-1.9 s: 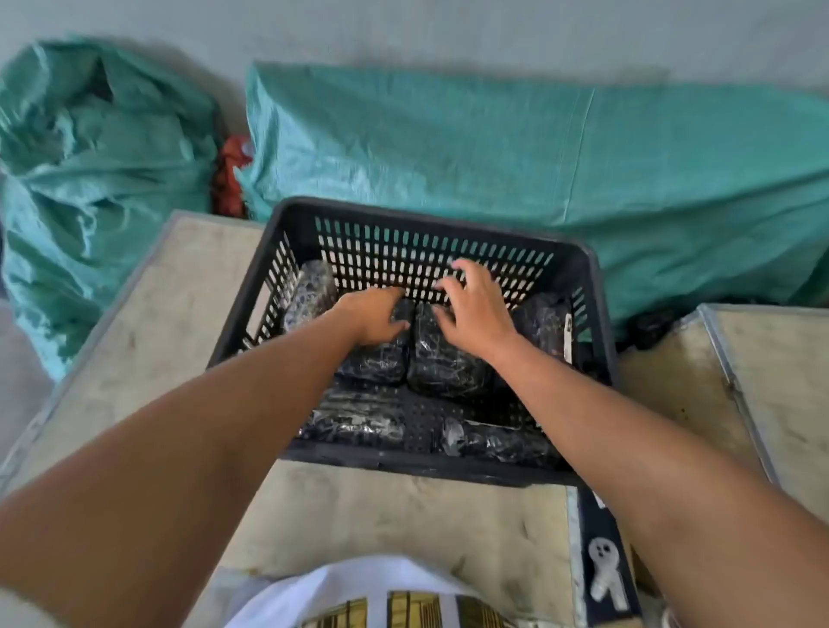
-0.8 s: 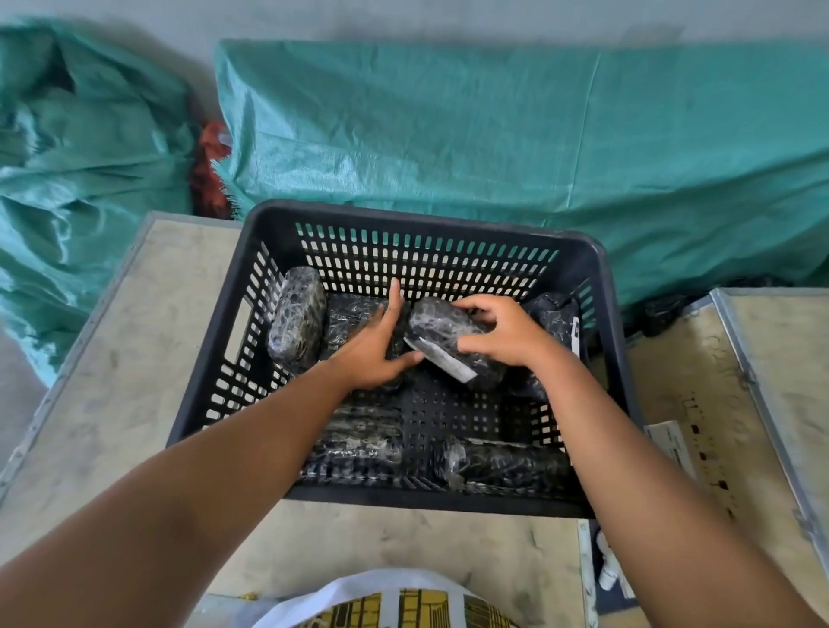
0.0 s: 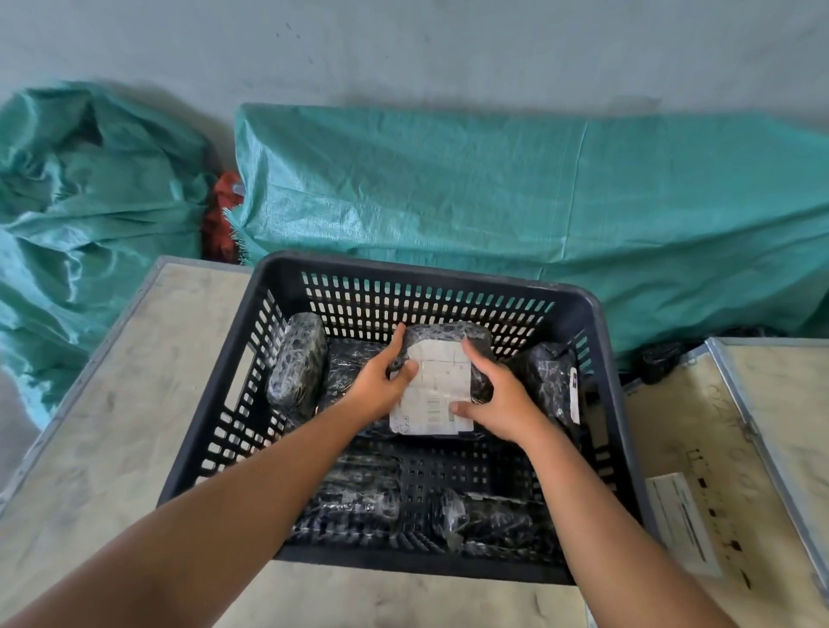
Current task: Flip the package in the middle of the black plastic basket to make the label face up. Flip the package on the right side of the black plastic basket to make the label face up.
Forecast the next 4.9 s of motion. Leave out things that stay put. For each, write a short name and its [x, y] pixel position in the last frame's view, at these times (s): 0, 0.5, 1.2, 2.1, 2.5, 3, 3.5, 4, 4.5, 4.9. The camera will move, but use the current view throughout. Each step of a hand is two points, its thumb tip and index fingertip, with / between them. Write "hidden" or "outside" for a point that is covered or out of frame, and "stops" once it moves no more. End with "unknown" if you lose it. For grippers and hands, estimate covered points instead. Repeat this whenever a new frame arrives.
black wrapped package with white label: [440, 379] [451, 390] [449, 397] [489, 474] [489, 474] [489, 474] hidden hidden hidden hidden
black package with red-printed label: [552, 385] [552, 385] [552, 385] [548, 389] [504, 369] [498, 369] [471, 395] [471, 401] [534, 537] [534, 537]
plastic-wrapped package with large label: [494, 524] [494, 524] [494, 524] [494, 524] [494, 524] [494, 524] [494, 524] [494, 524] [494, 524] [497, 495]
left hand: [419, 366]/[400, 321] [442, 432]/[428, 357] [432, 436]/[424, 375] [501, 437]/[492, 371] [482, 390]/[457, 303] [444, 341]/[462, 309] [437, 395]/[436, 345] [441, 402]/[443, 360] [423, 449]/[468, 448] [467, 498]/[468, 436]
right hand: [449, 411]/[462, 342] [465, 425]/[480, 365] [454, 395]/[464, 359] [510, 382]/[546, 326] [519, 322]/[547, 294] [490, 389]/[504, 329] [456, 449]/[485, 363] [458, 443]/[483, 367] [523, 533]/[504, 515] [512, 516]/[495, 489]

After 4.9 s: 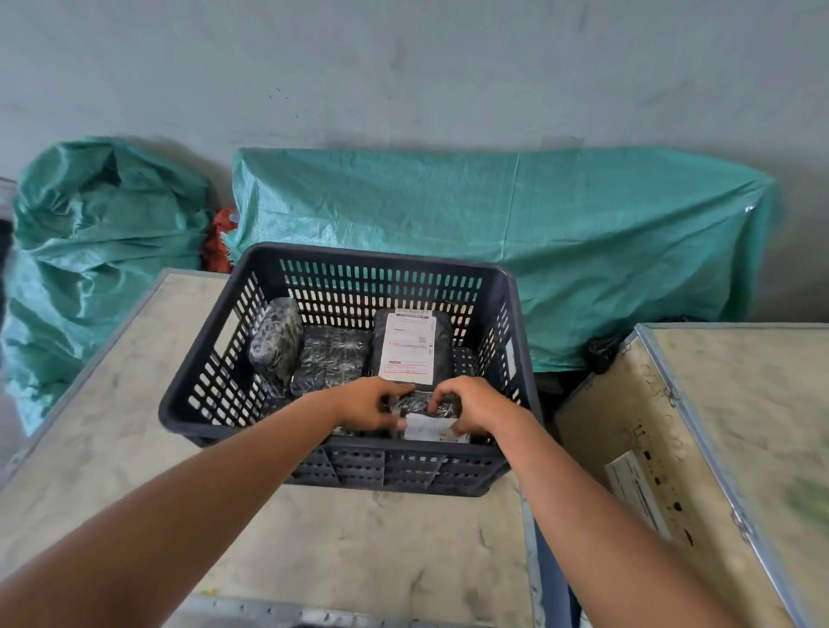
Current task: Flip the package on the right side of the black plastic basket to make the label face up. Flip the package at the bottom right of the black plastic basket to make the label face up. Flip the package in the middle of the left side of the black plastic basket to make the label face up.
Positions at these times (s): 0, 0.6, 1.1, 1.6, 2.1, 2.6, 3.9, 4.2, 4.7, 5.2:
plastic-wrapped package with large label: [430, 417] [439, 375] [433, 303] [415, 324] [415, 335] [402, 336] [409, 334] stops
black wrapped package with white label: [330, 360] [330, 360] [330, 360] [330, 360] [330, 360] [330, 360] [318, 345] [311, 336] [305, 322] [310, 294]
bubble-wrapped black package: [275, 341] [275, 341] [275, 341] [275, 341] [275, 341] [275, 341] [258, 329] [254, 329] [251, 326] [237, 288]
left hand: [409, 424]/[413, 384] [414, 375]/[401, 297] [400, 324]/[407, 260] [394, 337]/[391, 286] [395, 343]/[393, 307] [351, 326]/[360, 300] [228, 335]/[241, 297] [227, 332]/[239, 296] [236, 331]/[241, 296] [300, 322]/[283, 248]
right hand: [447, 440]/[430, 415] [457, 362]/[447, 343] [452, 286]/[450, 258] [423, 355]/[432, 304] [405, 368]/[435, 316] [391, 337]/[406, 299] [342, 378]/[298, 355] [327, 363]/[296, 363] [331, 333]/[295, 304] [334, 270]/[322, 247]

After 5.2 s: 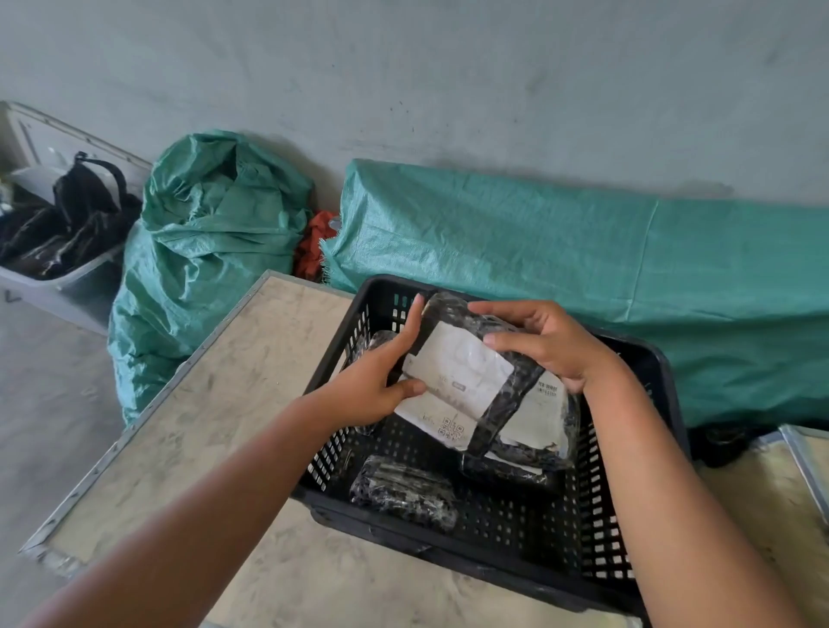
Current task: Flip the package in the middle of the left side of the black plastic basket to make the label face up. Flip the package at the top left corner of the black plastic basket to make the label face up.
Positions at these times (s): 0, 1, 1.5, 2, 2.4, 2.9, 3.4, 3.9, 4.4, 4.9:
black wrapped package with white label: [464, 375] [433, 391] [432, 400] [433, 395] [425, 403] [421, 426] stops
bubble-wrapped black package: [380, 343] [380, 343] [380, 343] [380, 343] [383, 339] [356, 359] [348, 384] [408, 399] [435, 376] [431, 373]
left hand: [423, 383]/[423, 301] [413, 435]/[420, 366] [410, 420]/[418, 384] [395, 420]/[404, 400] [421, 386]/[420, 350] [348, 382]/[348, 329] [332, 379]/[344, 336] [367, 350]/[378, 318] [404, 361]/[417, 323] [399, 381]/[412, 345]
right hand: [482, 341]/[467, 307] [429, 410]/[465, 371] [430, 431]/[462, 396] [432, 429]/[457, 393] [426, 427]/[444, 395] [341, 391]/[366, 345] [374, 384]/[385, 347] [466, 353]/[460, 310] [490, 325]/[503, 284] [424, 407]/[465, 340]

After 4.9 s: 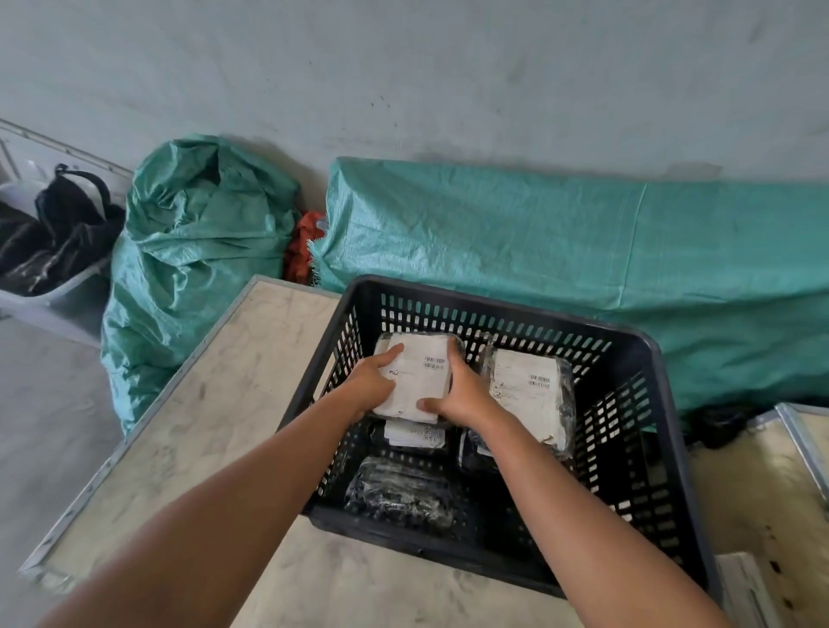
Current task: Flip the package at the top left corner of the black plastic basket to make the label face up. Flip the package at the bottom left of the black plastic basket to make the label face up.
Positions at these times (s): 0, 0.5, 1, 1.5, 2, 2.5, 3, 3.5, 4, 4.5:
bubble-wrapped black package: [416, 375] [422, 382] [421, 390] [430, 428] stops
shiny plastic-wrapped black package: [404, 493] [404, 493] [404, 493] [404, 493] [403, 492] [413, 461] [434, 405] [432, 369] [434, 377] [435, 377]
left hand: [390, 382]/[402, 344] [394, 423]/[408, 365] [395, 421]/[406, 366] [387, 479]/[412, 448] [357, 505]/[403, 482] [372, 454]/[401, 410] [399, 409]/[410, 340] [407, 379]/[406, 319] [413, 411]/[410, 351] [414, 412]/[420, 357]
right hand: [416, 407]/[455, 337] [426, 418]/[450, 351] [436, 419]/[445, 361] [442, 471]/[431, 431] [440, 530]/[418, 502] [431, 472]/[422, 448] [472, 380]/[474, 356] [432, 406]/[451, 337] [435, 403]/[474, 350] [444, 398]/[470, 362]

